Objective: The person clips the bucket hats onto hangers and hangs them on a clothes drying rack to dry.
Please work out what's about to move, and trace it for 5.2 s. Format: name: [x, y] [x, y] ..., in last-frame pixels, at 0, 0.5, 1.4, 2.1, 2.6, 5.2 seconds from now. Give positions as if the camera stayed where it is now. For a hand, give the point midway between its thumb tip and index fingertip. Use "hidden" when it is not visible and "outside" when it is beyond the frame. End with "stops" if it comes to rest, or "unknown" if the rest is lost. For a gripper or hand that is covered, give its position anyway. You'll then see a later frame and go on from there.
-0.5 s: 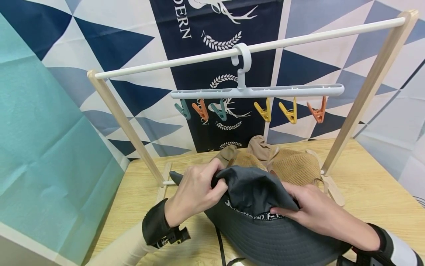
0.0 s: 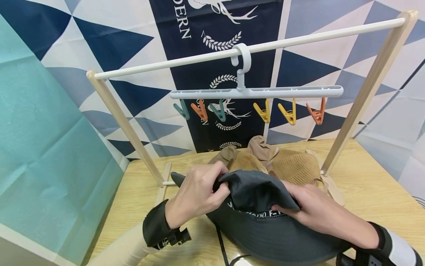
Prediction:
dark gray bucket hat: [258, 214] [257, 211] [268, 211] [280, 205] [291, 200] hidden
left hand: [232, 180] [231, 179] [233, 179] [221, 170] [209, 163] [176, 109]
right hand: [280, 202] [279, 197] [291, 199] [313, 196] [328, 193] unknown

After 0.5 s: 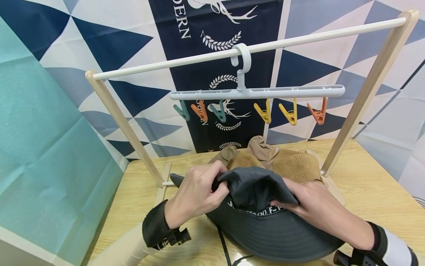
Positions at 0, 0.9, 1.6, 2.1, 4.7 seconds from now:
dark gray bucket hat: [257, 211] [268, 212] [281, 206] [292, 201] hidden
left hand: [231, 180] [233, 180] [221, 170] [209, 163] [175, 109]
right hand: [279, 197] [291, 200] [313, 197] [328, 194] unknown

